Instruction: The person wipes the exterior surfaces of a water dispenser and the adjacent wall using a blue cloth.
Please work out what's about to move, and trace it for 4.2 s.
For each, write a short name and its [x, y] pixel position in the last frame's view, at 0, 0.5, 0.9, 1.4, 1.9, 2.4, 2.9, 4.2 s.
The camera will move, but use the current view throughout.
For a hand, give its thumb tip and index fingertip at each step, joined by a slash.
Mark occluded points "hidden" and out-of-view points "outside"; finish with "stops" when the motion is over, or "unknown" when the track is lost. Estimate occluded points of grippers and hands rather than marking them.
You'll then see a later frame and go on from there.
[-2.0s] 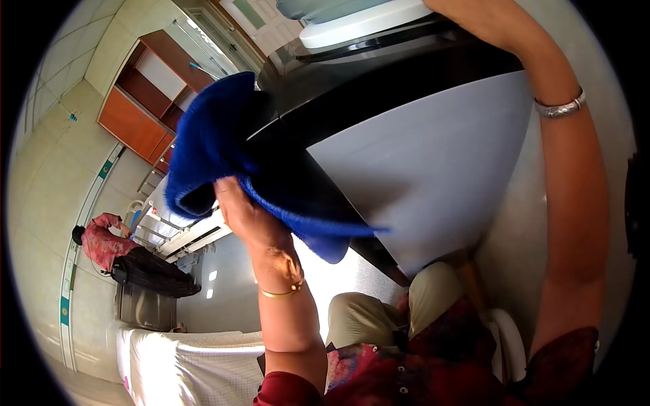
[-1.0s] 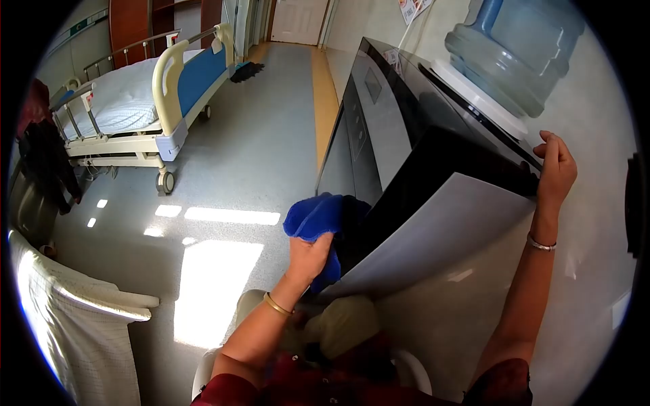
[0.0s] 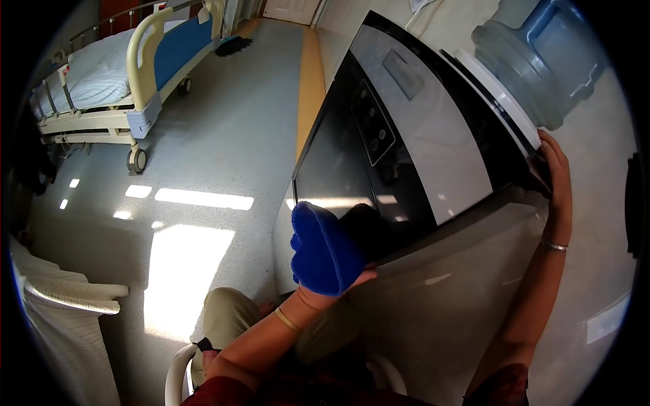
blue cloth: [325, 250] [318, 222] [299, 226] [275, 225] [373, 77] [282, 209] [274, 260] [277, 252]
left hand: [374, 280]/[364, 257] [363, 254]/[350, 233] [348, 257]/[329, 225] [277, 217]/[287, 220] [389, 115]/[387, 86] [288, 210]/[289, 209] [283, 264]/[281, 263] [283, 256]/[280, 256]
right hand: [546, 140]/[536, 132] [541, 129]/[530, 116] [540, 140]/[532, 125] [541, 144]/[533, 127] [541, 144]/[533, 128] [544, 143]/[535, 130] [532, 157]/[532, 142] [547, 153]/[548, 149]

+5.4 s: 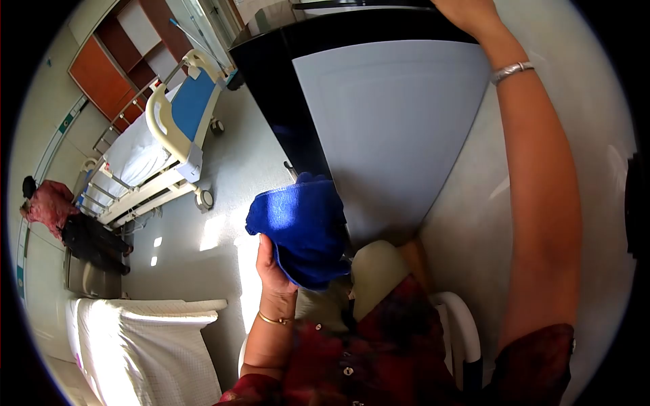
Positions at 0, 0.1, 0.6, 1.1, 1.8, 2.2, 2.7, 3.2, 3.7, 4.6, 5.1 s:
blue cloth: [303, 228] [306, 227] [305, 190] [376, 194] [364, 102] [442, 74] [445, 170] [386, 175] [477, 64] [363, 21] [444, 4]
left hand: [257, 232]/[284, 207] [262, 234]/[287, 209] [287, 218]/[305, 183] [386, 274]/[389, 219] [257, 23]/[275, 22] [286, 24]/[283, 21] [286, 22]/[282, 21] [287, 20]/[282, 19] [282, 27]/[283, 24] [267, 21]/outside [275, 29]/[268, 16]
right hand: outside outside [356, 194]/[355, 169] [362, 204]/[387, 158] [291, 121]/[284, 108] [426, 74]/[439, 60] [438, 166]/[455, 158] [368, 176]/[383, 162] [454, 60]/[469, 42] [271, 24]/[280, 22] [453, 6]/[459, 4]

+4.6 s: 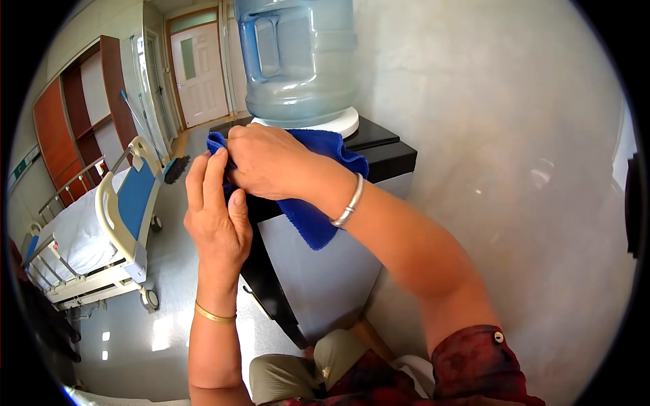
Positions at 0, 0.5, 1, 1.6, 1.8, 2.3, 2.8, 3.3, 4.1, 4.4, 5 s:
blue cloth: [310, 167] [373, 133] [417, 126] [426, 85] [435, 106] [559, 41] [566, 69] [441, 218] [453, 326] [583, 251] [451, 265]
left hand: [244, 183]/[221, 150] [245, 183]/[240, 170] [245, 190]/[238, 177] [237, 189]/[233, 177] [236, 186]/[235, 176] [237, 187]/[235, 184] [235, 185]/[233, 180] [238, 184]/[234, 180] [238, 184]/[233, 177] stops
right hand: [237, 169]/[242, 164] [380, 135]/[385, 130] [367, 113]/[369, 111] [391, 92]/[393, 93] [413, 120]/[417, 121] [566, 29]/[559, 18] [570, 67]/[563, 34] [421, 222]/[421, 205] [445, 336]/[444, 326] [594, 244]/[603, 226] [447, 266]/[446, 254]

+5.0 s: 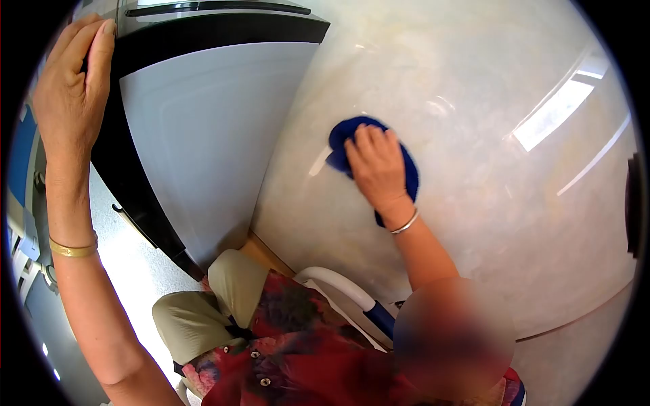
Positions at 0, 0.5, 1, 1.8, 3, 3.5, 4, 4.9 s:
blue cloth: [361, 152] [304, 204] [286, 218] [316, 246] [570, 298] [461, 310] [375, 236] [613, 250]
left hand: [109, 36]/[105, 26] [111, 22]/[95, 62] outside/[106, 53] [117, 5]/[84, 62] [117, 4]/[99, 34] [112, 18]/[92, 57] [123, 5]/[108, 31] [107, 27]/[108, 19]
right hand: [356, 153]/[355, 139] [287, 212]/[284, 200] [267, 231]/[264, 223] [308, 263]/[310, 261] [567, 302]/[571, 306] [461, 301]/[452, 298] [373, 223]/[360, 218] unknown

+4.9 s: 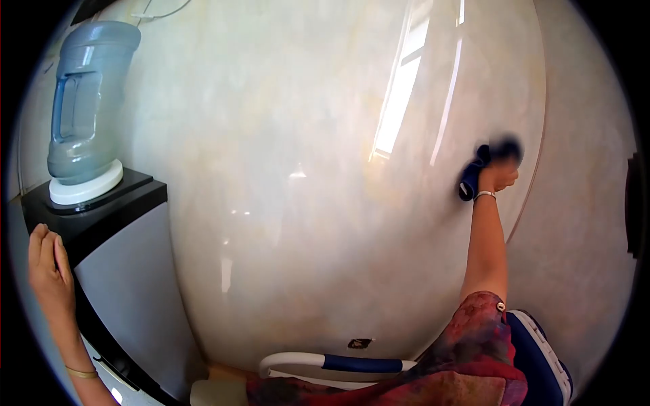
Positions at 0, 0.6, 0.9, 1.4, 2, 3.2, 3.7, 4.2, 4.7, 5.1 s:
blue cloth: [485, 164] [321, 54] [194, 110] [127, 170] [96, 204] [101, 214] [85, 240] [90, 226] [55, 220] [42, 212]
left hand: [50, 241]/[47, 233] [56, 241]/[52, 237] [56, 238]/[53, 236] [56, 238]/[54, 236] [64, 239]/[36, 209] [59, 242]/[28, 216] [76, 237]/[56, 205] [73, 208]/[68, 195] [43, 213]/[41, 202] [38, 197]/[38, 193]
right hand: [498, 156]/[511, 153] [335, 41]/[329, 20] [198, 86]/[186, 70] [124, 179]/[129, 172] [46, 234]/[50, 232] [50, 240]/[52, 221] [126, 155]/[130, 166] [139, 173]/[141, 183] [132, 173]/[135, 179] [133, 179]/[132, 186]

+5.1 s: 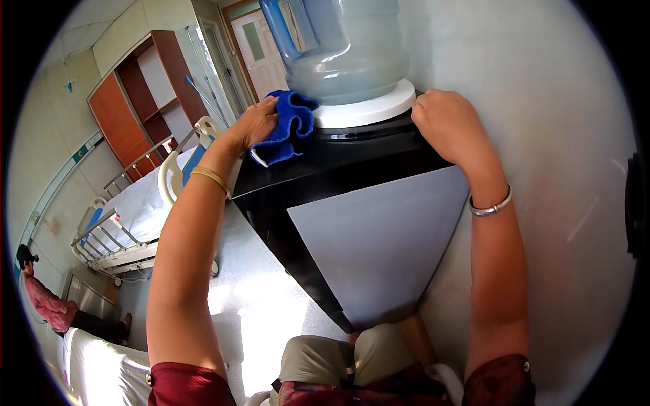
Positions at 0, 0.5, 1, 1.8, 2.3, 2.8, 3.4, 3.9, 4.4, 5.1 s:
blue cloth: [285, 124] [283, 112] [288, 98] [255, 248] [245, 190] [265, 187] [257, 204] [252, 211] [276, 255] [257, 226]
left hand: [278, 110]/[283, 105] [296, 110]/[301, 98] [276, 101]/[276, 97] [271, 255]/[268, 242] [270, 206]/[226, 170] [273, 191]/[245, 172] [281, 198]/[222, 183] [266, 203]/[225, 193] [295, 266]/[283, 247] [269, 225]/[250, 211]
right hand: [431, 114]/[430, 122] [426, 112]/[442, 125] [420, 107]/[439, 118] [425, 101]/[439, 120] [426, 101]/[440, 119] [422, 104]/[431, 110] [428, 104]/[440, 115] stops

